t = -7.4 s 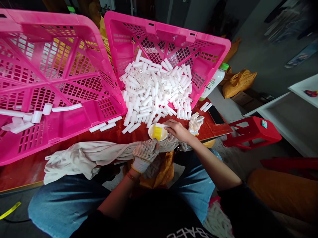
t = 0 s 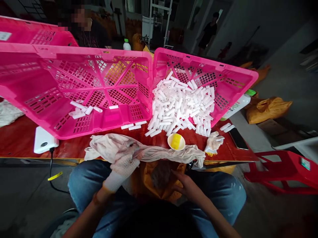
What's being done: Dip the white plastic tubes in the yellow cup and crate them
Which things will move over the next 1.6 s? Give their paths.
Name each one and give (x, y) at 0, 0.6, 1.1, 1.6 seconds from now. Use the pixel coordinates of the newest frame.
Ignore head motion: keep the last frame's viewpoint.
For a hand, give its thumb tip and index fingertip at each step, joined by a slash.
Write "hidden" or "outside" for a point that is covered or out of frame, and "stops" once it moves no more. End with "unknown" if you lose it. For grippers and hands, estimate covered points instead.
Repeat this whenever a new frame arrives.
white plastic tube: (135, 128) (163, 139) (190, 149) (182, 142)
right hand: (171, 184)/(170, 170) (168, 165)/(162, 158) (190, 155)/(183, 148) (185, 146)/(181, 142)

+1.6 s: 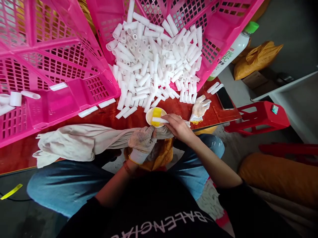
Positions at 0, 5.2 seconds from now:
left hand: (155, 129)/(153, 132) (150, 167)/(151, 154)
right hand: (164, 124)/(159, 119) (171, 99)/(168, 101)

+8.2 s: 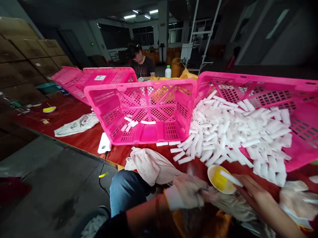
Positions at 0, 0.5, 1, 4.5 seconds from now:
white plastic tube: (231, 178) (245, 170) (254, 191) hidden
white plastic tube: (145, 122) (160, 138) (192, 170) hidden
right hand: (236, 186)/(231, 178) (250, 180)/(239, 178) (265, 200)/(239, 196) (250, 187)/(241, 177)

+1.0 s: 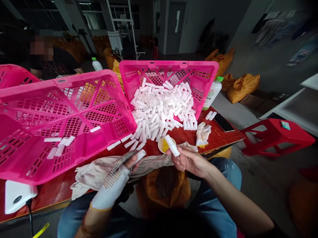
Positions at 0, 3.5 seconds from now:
left hand: (129, 163)/(135, 154) (167, 156)/(164, 153)
right hand: (176, 147)/(167, 154) (177, 143)/(173, 140)

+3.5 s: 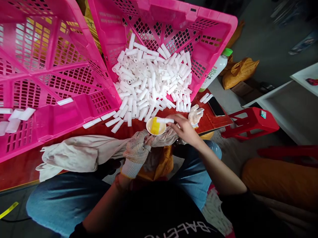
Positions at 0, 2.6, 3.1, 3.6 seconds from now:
white plastic tube: (165, 120) (168, 123) (154, 130) (157, 148)
left hand: (153, 138)/(151, 136) (50, 125)/(51, 123) unknown
right hand: (167, 125)/(163, 122) (171, 131)/(170, 128) (158, 136)/(158, 141) (160, 155)/(155, 148)

